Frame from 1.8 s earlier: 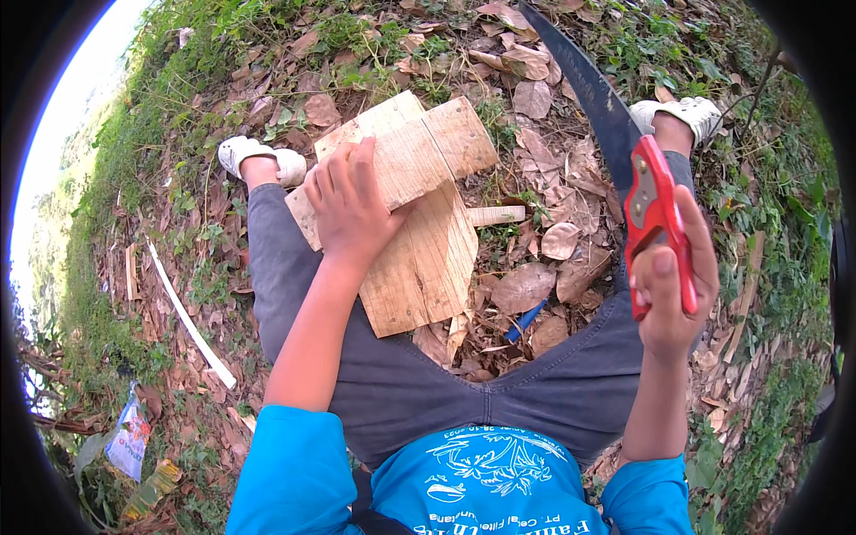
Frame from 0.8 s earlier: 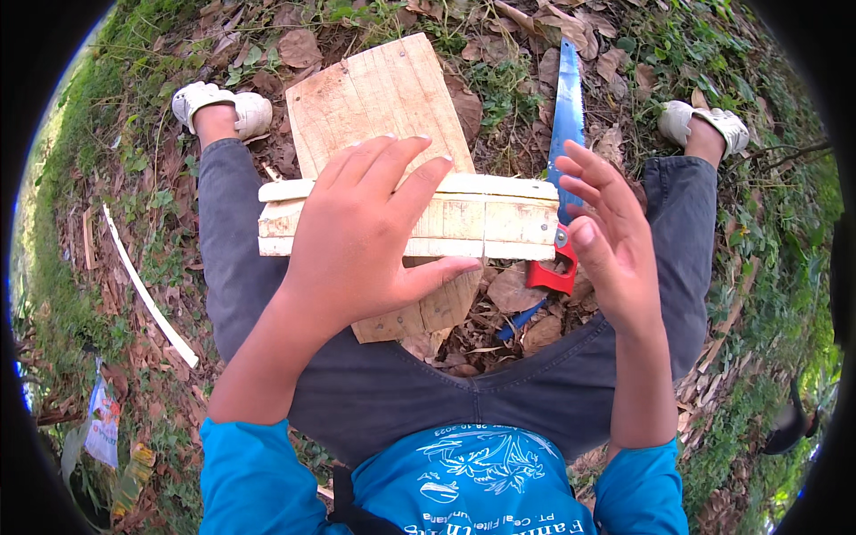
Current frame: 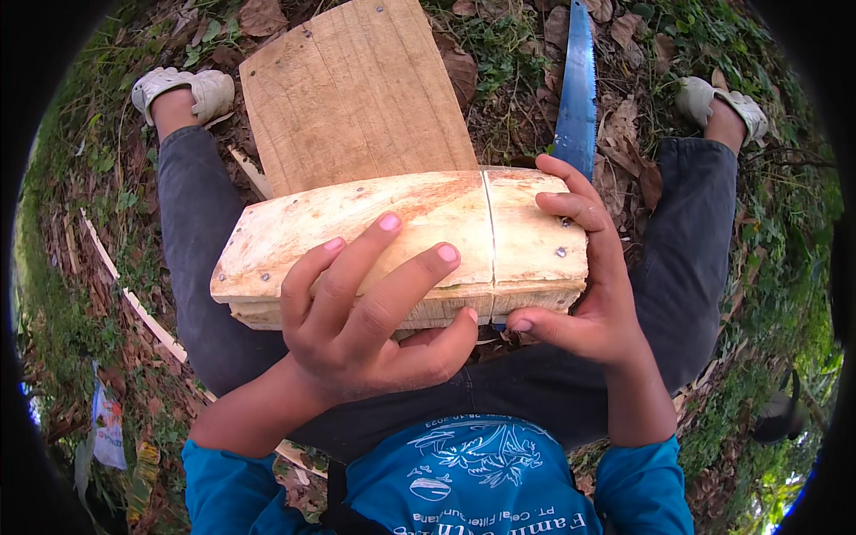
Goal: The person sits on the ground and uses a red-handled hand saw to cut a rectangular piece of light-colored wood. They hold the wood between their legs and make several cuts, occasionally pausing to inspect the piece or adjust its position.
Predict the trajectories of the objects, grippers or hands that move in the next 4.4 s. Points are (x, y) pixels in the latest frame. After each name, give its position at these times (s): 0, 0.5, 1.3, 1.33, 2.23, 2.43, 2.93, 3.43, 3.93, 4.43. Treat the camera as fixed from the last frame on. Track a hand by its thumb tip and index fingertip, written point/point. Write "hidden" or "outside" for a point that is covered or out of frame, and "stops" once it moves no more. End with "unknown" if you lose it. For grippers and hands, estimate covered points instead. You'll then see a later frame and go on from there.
red-handled hand saw: (575, 136) (575, 136) (589, 161) (597, 166) (537, 245) (583, 359) (482, 72) (603, 341) (485, 94) (536, 169)
rectangular layered wood block: (404, 245) (400, 221) (365, 146) (364, 147) (367, 132) (364, 131) (366, 138) (390, 119) (359, 136) (382, 133)
left hand: (456, 316)/(465, 311) (429, 252)/(440, 162) (442, 160)/(394, 69) (442, 159)/(393, 69) (458, 147)/(377, 95) (451, 145)/(374, 90) (469, 151)/(394, 93) (473, 136)/(408, 86) (451, 144)/(380, 82) (438, 167)/(369, 103)
right hand: (507, 327)/(535, 196) (543, 235)/(570, 127) (572, 253)/(569, 245) (591, 255)/(579, 249) (553, 406)/(558, 398) (583, 483)/(580, 469) (592, 161)/(554, 204) (617, 463)/(608, 455) (592, 253)/(570, 277) (567, 319)/(566, 334)

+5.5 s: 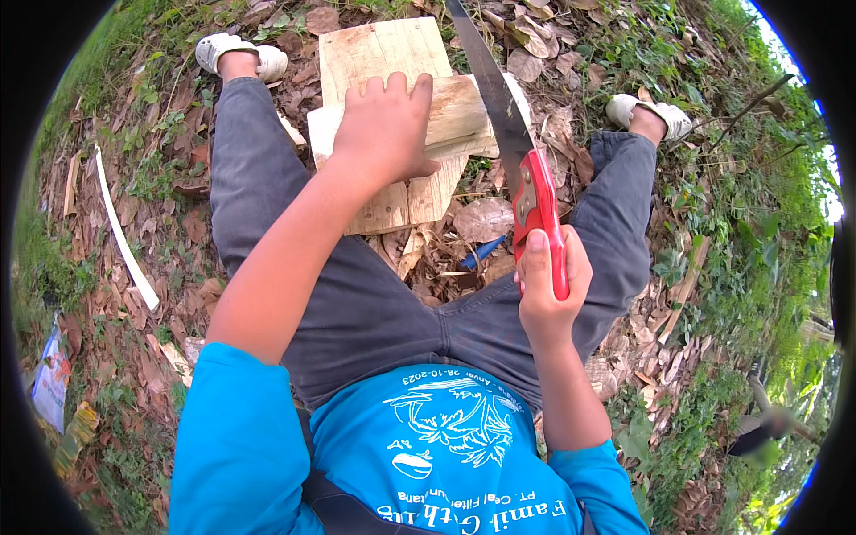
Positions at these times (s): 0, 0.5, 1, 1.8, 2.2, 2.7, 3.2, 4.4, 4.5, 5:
red-handled hand saw: (515, 147) (617, 138) (593, 118) (634, 125) (636, 133) (627, 127) (601, 125) (530, 125) (528, 125) (506, 130)
rectangular layered wood block: (417, 126) (413, 126) (421, 125) (493, 108) (493, 108) (493, 108) (437, 118) (418, 115) (417, 113) (408, 105)
left hand: (426, 158)/(420, 79) (425, 163)/(411, 85) (419, 158)/(389, 79) (574, 110)/(575, 47) unknown
right hand: (529, 233)/(530, 252) (647, 250)/(621, 259) (611, 184)/(590, 195) (615, 187)/(593, 193) (610, 191)/(588, 198) (598, 189)/(579, 198) (577, 185)/(565, 194) (471, 221)/(480, 220) (472, 222)/(480, 215) (490, 236)/(497, 236)

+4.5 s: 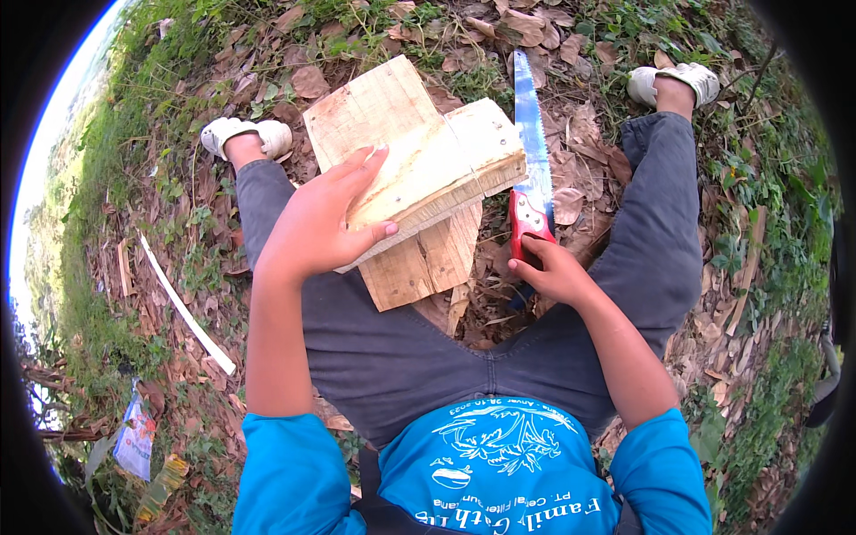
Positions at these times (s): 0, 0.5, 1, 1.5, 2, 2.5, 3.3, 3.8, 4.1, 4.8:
red-handled hand saw: (535, 167) (512, 180) stops
rectangular layered wood block: (417, 181) (406, 172) (402, 174) (391, 156) (408, 176) (425, 191) (411, 202) stops
blue-handled chisel: (522, 296) (522, 296) (522, 296) (522, 296) (538, 302) (578, 314) (528, 337) (342, 247) (404, 301) (433, 273)
left hand: (388, 229)/(383, 149) (379, 194)/(379, 140) (377, 185)/(379, 136) (356, 133)/(370, 136) (407, 203)/(377, 152) (411, 236)/(380, 170) (524, 323)/(543, 280) (367, 261)/(292, 199) (417, 289)/(424, 254) (475, 289)/(474, 223)
right hand: (511, 262)/(520, 249) (535, 268)/(543, 265) (552, 277)/(566, 269) (536, 293)/(533, 271) (540, 291)/(546, 281) (606, 297)/(593, 295) (579, 329)/(580, 295) (544, 265)/(534, 247) (504, 279)/(494, 250) (512, 281)/(508, 287)

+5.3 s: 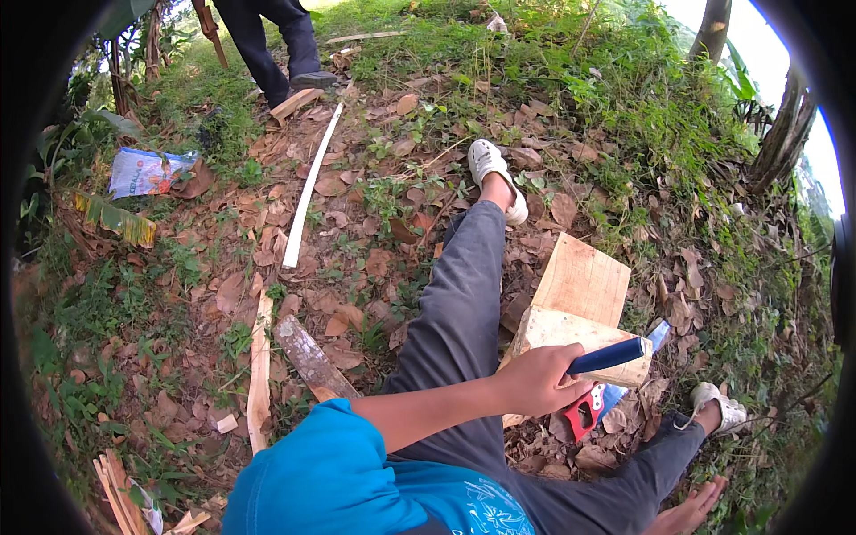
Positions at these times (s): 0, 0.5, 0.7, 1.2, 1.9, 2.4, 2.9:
red-handled hand saw: (615, 393) (615, 393) (607, 387) (608, 397) (676, 391) (349, 157) (305, 211)
blue-handled chisel: (591, 361) (578, 379) (561, 412) (570, 449) (593, 400) (322, 219) (289, 209)
left hand: (586, 390)/(578, 363) (573, 397)/(563, 378) (563, 440)/(558, 429) (567, 473)/(563, 458) (605, 437)/(611, 417) (344, 217)/(343, 225) (306, 209)/(303, 211)
right hand: (715, 483)/(720, 474) (563, 437)/(581, 436) (573, 424)/(575, 433) (592, 410)/(584, 414) (640, 427)/(631, 423) (597, 421)/(591, 405) (619, 441)/(616, 430)

